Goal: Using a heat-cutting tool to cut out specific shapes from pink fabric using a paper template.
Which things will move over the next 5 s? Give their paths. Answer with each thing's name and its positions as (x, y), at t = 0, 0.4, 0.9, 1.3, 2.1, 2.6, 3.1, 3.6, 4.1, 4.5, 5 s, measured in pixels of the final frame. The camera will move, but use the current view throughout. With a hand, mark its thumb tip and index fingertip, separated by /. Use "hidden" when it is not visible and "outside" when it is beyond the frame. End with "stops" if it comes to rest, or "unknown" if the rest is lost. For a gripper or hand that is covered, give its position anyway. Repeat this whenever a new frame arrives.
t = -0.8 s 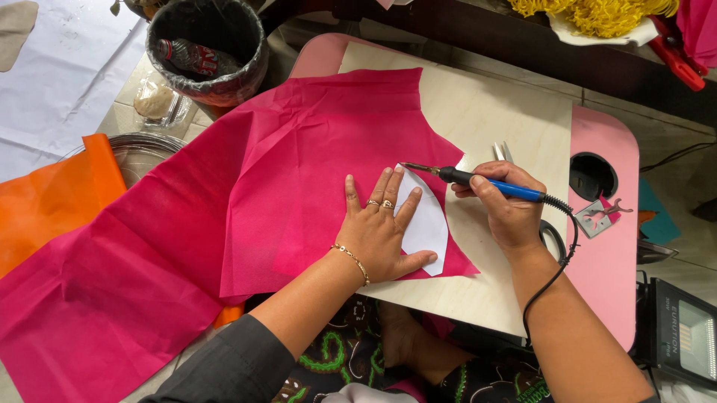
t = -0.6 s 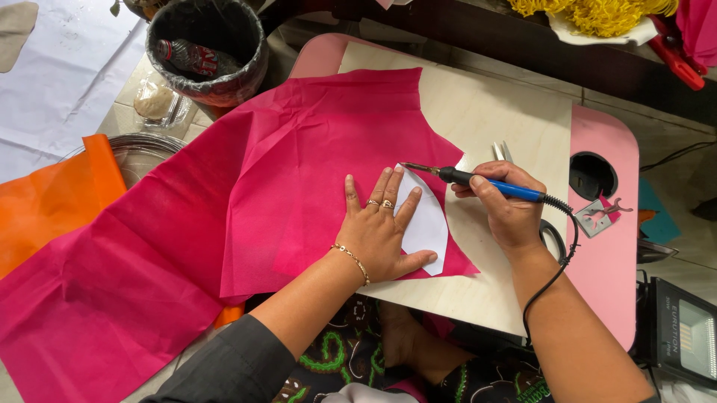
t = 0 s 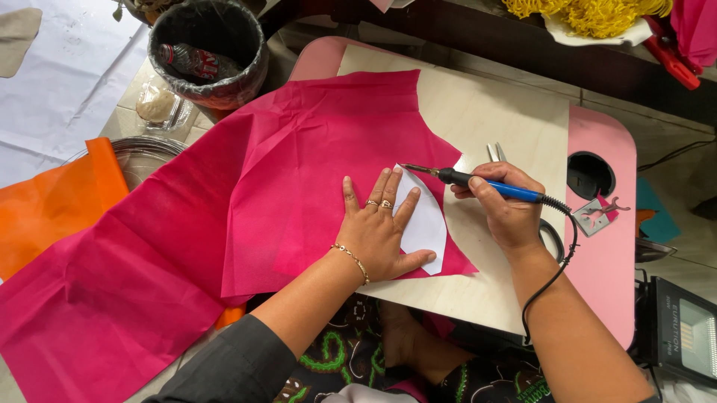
blue and black soldering iron: (474, 180) (474, 182) (475, 183) (477, 184) (480, 187) (482, 189) (485, 191) (487, 193) (491, 197) (493, 200) (492, 205)
right hand: (472, 176)/(469, 179) (474, 177)/(471, 179) (475, 178)/(472, 180) (476, 179)/(474, 179) (479, 181)/(477, 184) (480, 185)/(477, 185) (483, 188)/(481, 188) (486, 190)/(483, 193) (491, 195)/(489, 196) (494, 197)/(492, 199) (492, 203)/(491, 204)

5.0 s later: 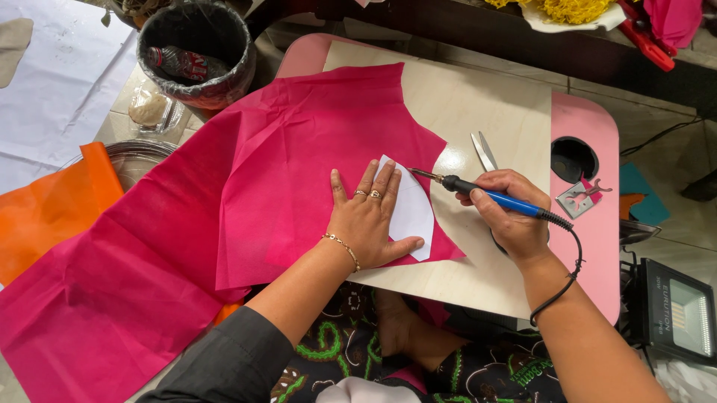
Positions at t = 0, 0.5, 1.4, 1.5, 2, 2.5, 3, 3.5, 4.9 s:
blue and black soldering iron: (475, 190) (477, 194) (476, 206) (476, 208) (472, 217) (474, 221) (475, 226) (477, 232) (479, 250)
left hand: (422, 244)/(397, 175) (424, 245)/(397, 175) (423, 244)/(398, 176) (423, 244)/(401, 176) (421, 243)/(404, 177) (422, 243)/(404, 177) (423, 243)/(409, 180) (421, 242)/(412, 184) (420, 243)/(416, 193)
right hand: (475, 188)/(474, 189) (476, 192)/(477, 191) (471, 208)/(476, 204) (470, 210)/(475, 206) (466, 223)/(471, 215) (469, 228)/(472, 219) (472, 234)/(475, 225) (473, 241)/(476, 233) (474, 258)/(480, 255)

